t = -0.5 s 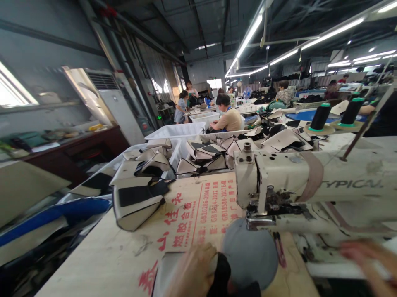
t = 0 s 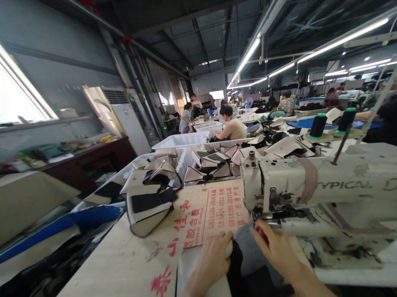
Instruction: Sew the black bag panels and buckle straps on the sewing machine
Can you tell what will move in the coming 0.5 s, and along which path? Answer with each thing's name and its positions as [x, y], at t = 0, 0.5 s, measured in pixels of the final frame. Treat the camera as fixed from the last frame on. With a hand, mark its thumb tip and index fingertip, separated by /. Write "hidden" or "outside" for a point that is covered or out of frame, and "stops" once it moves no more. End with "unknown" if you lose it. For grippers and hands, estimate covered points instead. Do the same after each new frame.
black and off-white bag panel: [214, 287] outside
right hand: [254, 234]/[254, 226] [248, 269]/[242, 268]

